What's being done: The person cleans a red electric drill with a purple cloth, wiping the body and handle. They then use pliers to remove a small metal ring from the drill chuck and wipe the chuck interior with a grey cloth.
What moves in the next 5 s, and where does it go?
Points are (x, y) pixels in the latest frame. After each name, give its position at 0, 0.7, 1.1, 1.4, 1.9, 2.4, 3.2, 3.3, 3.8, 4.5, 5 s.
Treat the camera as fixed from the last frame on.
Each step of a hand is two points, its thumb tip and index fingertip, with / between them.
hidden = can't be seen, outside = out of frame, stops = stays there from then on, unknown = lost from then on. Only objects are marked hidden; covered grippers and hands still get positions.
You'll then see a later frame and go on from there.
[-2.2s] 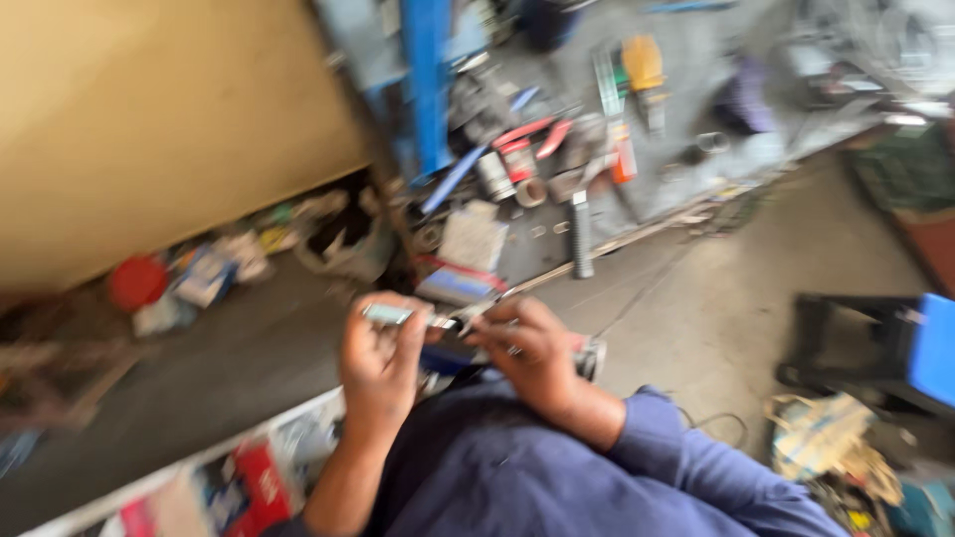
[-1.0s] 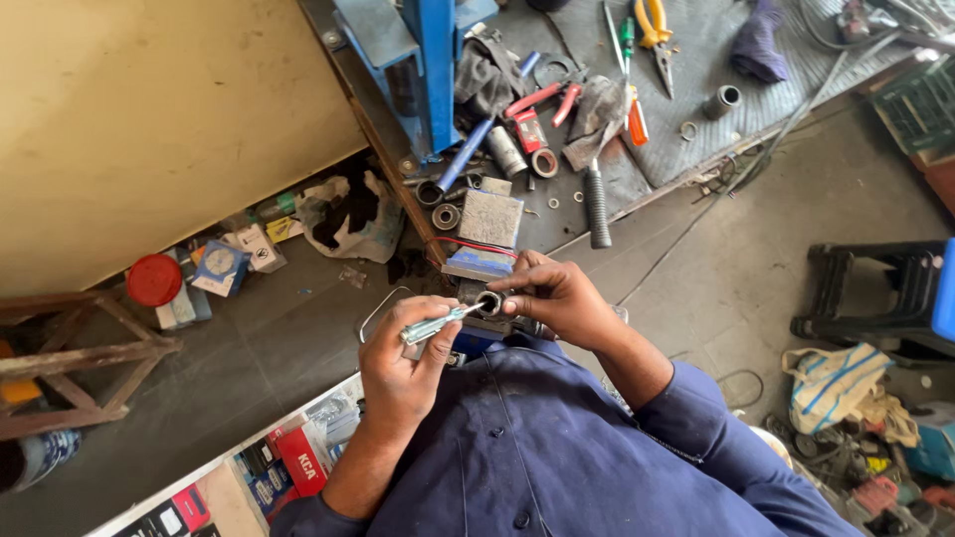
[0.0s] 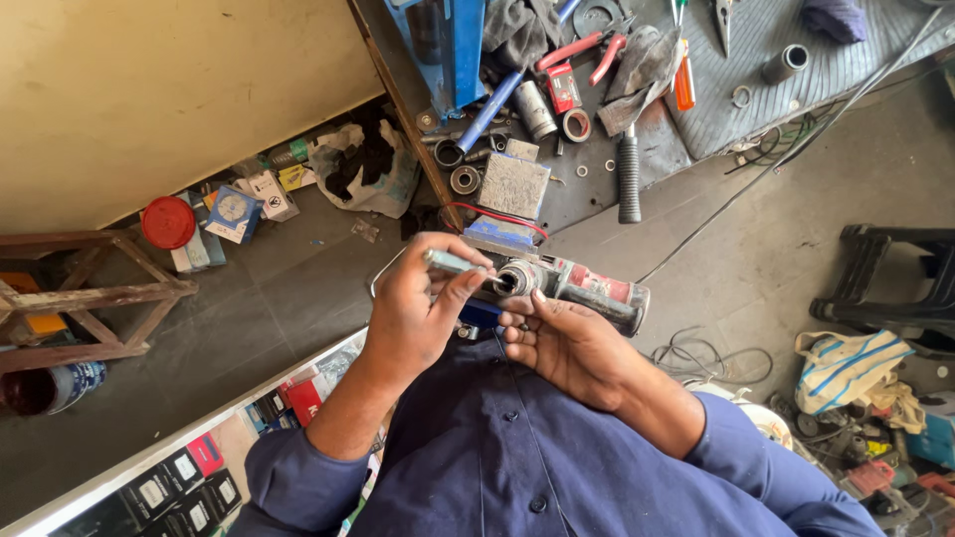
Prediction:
clear green tester screwdriver: (460, 265) (489, 234) (502, 242) (522, 233) (489, 238) (448, 297) (537, 337) (517, 349) (495, 343) (386, 329) (342, 318)
small dark metal chuck pieces: hidden hidden hidden hidden (494, 347) (530, 239) (506, 254) (503, 256) (489, 266) (505, 261) (516, 257)
left hand: (478, 273)/(467, 255) (516, 252)/(499, 234) (520, 268)/(511, 236) (530, 260)/(520, 227) (517, 256)/(496, 232) (478, 296)/(456, 271) (534, 317)/(530, 305) (532, 317)/(510, 313) (513, 326)/(493, 316) (397, 327)/(380, 318) (348, 316)/(341, 307)
right hand: (540, 295)/(506, 308) (524, 300)/(505, 299) (511, 312)/(490, 301) (511, 296)/(492, 287) (500, 356)/(486, 365) (529, 227)/(506, 228) (458, 243)/(460, 272) (457, 243)/(458, 270) (461, 236)/(461, 261) (456, 251)/(457, 277) (446, 222)/(447, 265)

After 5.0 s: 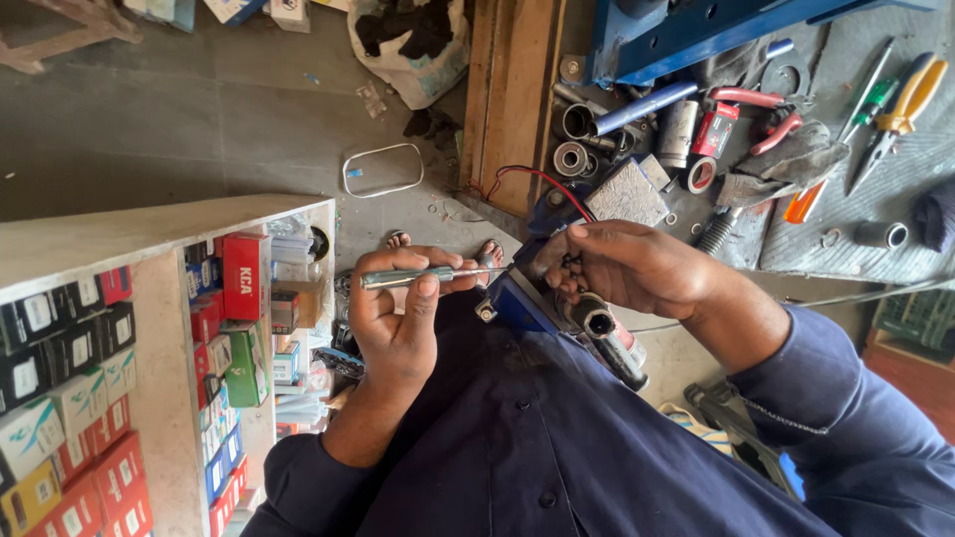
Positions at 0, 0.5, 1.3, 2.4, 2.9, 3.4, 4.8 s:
clear green tester screwdriver: (421, 274) (407, 237) (632, 396) (525, 401) (487, 357) (470, 347) (676, 247)
dark grey cloth: (740, 55) (740, 55) (740, 55) (740, 55) (740, 55) (740, 55) outside
small dark metal chuck pieces: (571, 268) (604, 251) (859, 309) (903, 163) stops
left hand: (431, 278)/(422, 259) (409, 239)/(406, 220) (734, 459)/(729, 431) (604, 470)/(601, 468) (555, 414)/(538, 383) (519, 414)/(523, 385) (739, 290)/(727, 233)
right hand: (576, 227)/(544, 267) (644, 215)/(595, 242) outside outside (750, 262)/(811, 230) (828, 199)/(897, 141) outside

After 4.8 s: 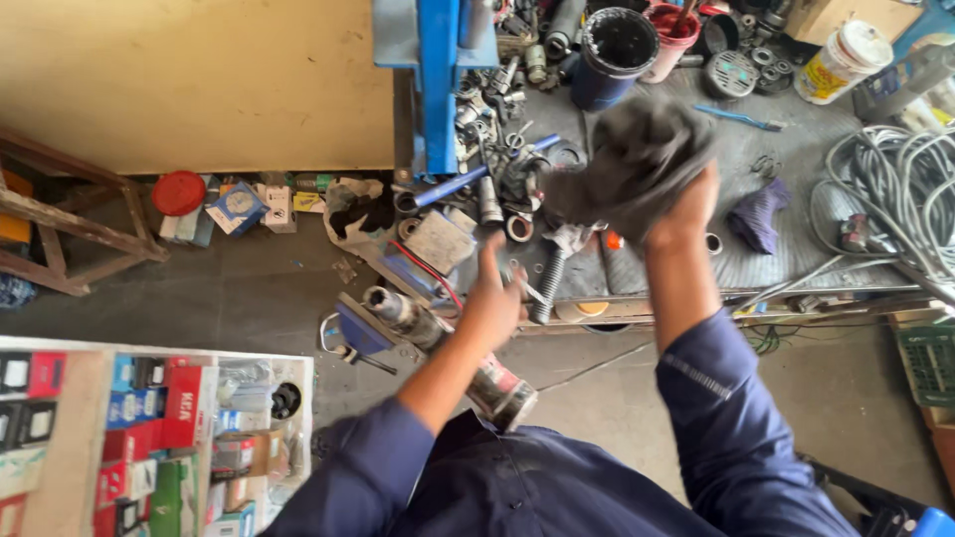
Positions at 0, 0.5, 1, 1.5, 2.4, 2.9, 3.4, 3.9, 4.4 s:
clear green tester screwdriver: (525, 286) (511, 221) stops
dark grey cloth: (639, 164) (589, 346) (464, 412) (358, 375) (401, 321) (397, 344) (409, 322) (425, 341) (397, 324)
left hand: (522, 276)/(501, 237) (594, 357)/(583, 303) (443, 437)/(451, 400) (188, 355)/(222, 351) (303, 254)/(301, 234) (314, 289)/(321, 267) (373, 324)/(377, 259) (387, 200)/(471, 308) (271, 294)/(393, 289)
right hand: (714, 91)/(676, 97) (627, 325)/(576, 319) (488, 431)/(472, 401) (396, 432)/(403, 424) (409, 296)/(414, 268) (330, 311)/(358, 305) (346, 312)/(355, 309) (324, 283)/(356, 284) (349, 307)/(361, 303)

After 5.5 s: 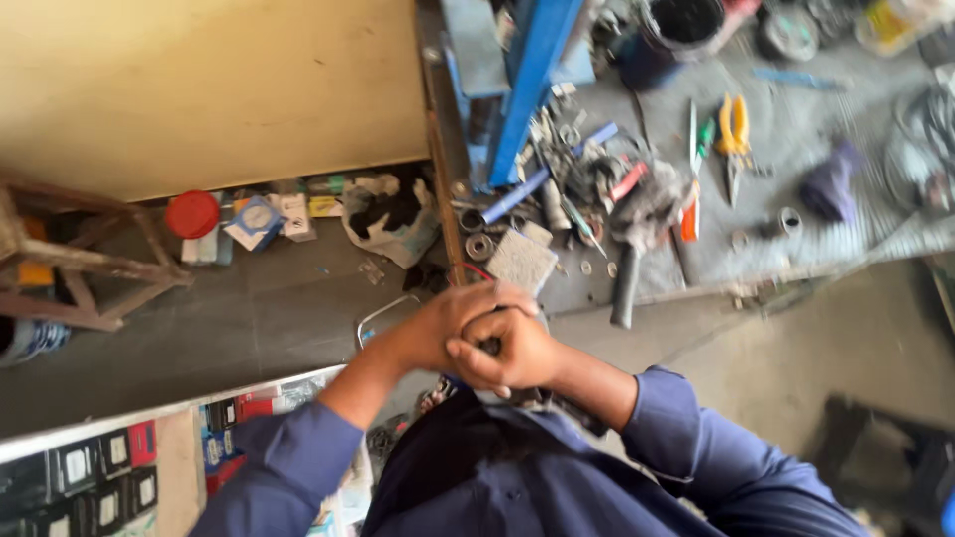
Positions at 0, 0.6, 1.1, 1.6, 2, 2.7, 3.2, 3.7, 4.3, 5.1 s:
dark grey cloth: (495, 358) (487, 336) (512, 344) (508, 365) (513, 340) (516, 369) (471, 422) (362, 465) (471, 417) (479, 422)
left hand: (506, 392)/(528, 307) (461, 372)/(459, 303) (459, 345)/(430, 289) (461, 362)/(437, 305) (437, 361)/(420, 304) (487, 385)/(472, 346) (415, 424)/(418, 408) (432, 512)/(442, 489) (409, 350)/(414, 342) (499, 416)/(477, 391)
right hand: (459, 350)/(481, 360) (481, 344)/(481, 331) (484, 363)/(490, 333) (455, 375)/(474, 367) (456, 340)/(476, 338) (524, 417)/(536, 413) (495, 490)/(500, 474) (443, 534)/(442, 483) (495, 437)/(506, 408) outside/(449, 524)

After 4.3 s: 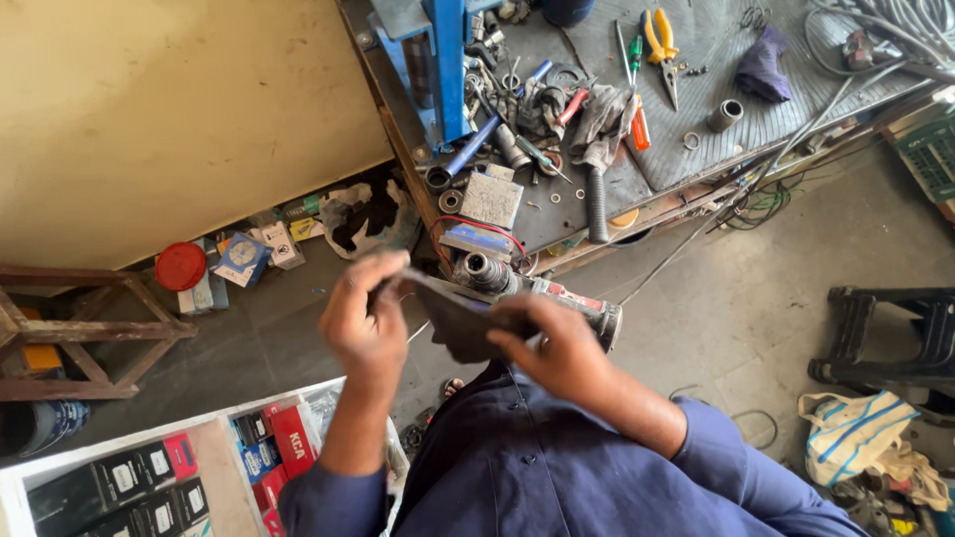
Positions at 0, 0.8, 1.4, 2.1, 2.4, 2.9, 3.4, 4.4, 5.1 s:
dark grey cloth: (466, 318) (474, 319) (458, 312) (428, 302) (490, 272) (408, 262) (474, 270) (469, 282) (469, 294)
long orange-handled screwdriver: (639, 128) (639, 128) (639, 128) (693, 28) outside (762, 80) (726, 173) (523, 228) (431, 219)
left hand: (394, 266)/(395, 252) (495, 321)/(469, 303) (459, 318)/(423, 289) (443, 320)/(431, 307) (480, 308)/(454, 312) (328, 247)/(305, 213) (515, 304)/(548, 295) (479, 286)/(476, 242) (492, 286)/(461, 256)
right hand: (495, 339)/(498, 309) (496, 404)/(462, 396) (581, 360)/(557, 362) (701, 36)/(721, 22) outside outside/(867, 8) (945, 144)/(875, 148) (599, 147)/(546, 108) (424, 211)/(437, 247)

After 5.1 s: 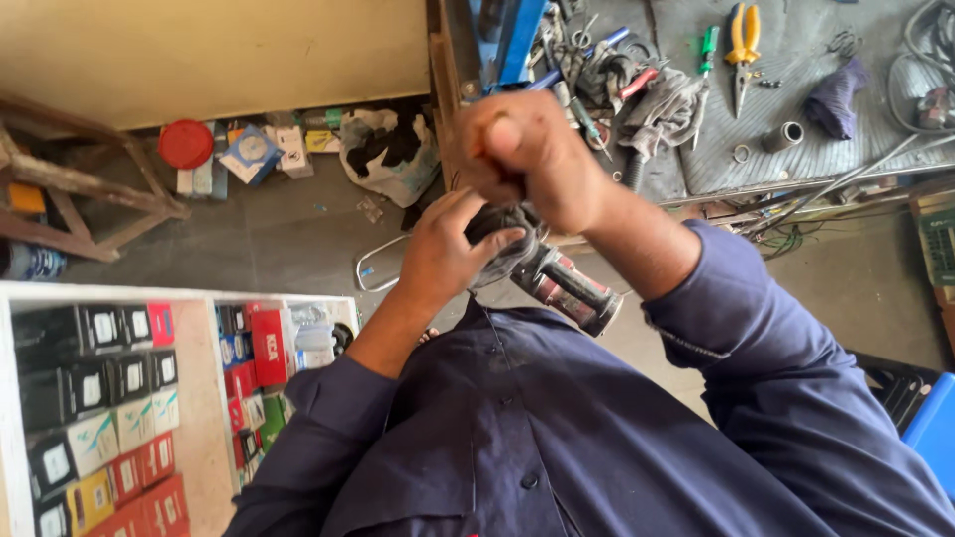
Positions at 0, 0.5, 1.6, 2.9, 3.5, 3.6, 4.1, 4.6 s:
dark grey cloth: (495, 239) (492, 225) (490, 231) (495, 194) (484, 215) (483, 226) (496, 246) (412, 166)
long orange-handled screwdriver: (485, 149) (553, 117) (503, 112) (686, 175) (518, 2) (474, 31) (435, 78) (723, 166)
left hand: (522, 237)/(498, 199) (479, 226)/(472, 184) (521, 252)/(489, 169) (526, 224)/(511, 191) (519, 233)/(487, 163) (519, 243)/(481, 159) (491, 216)/(491, 211) (410, 105)/(400, 43)
right hand: (505, 126)/(493, 174) (573, 103)/(540, 180) (508, 148)/(501, 197) (900, 184)/(854, 225) (584, 132)/(545, 191) (503, 137)/(501, 189) (519, 156)/(509, 207) (913, 174)/(902, 213)

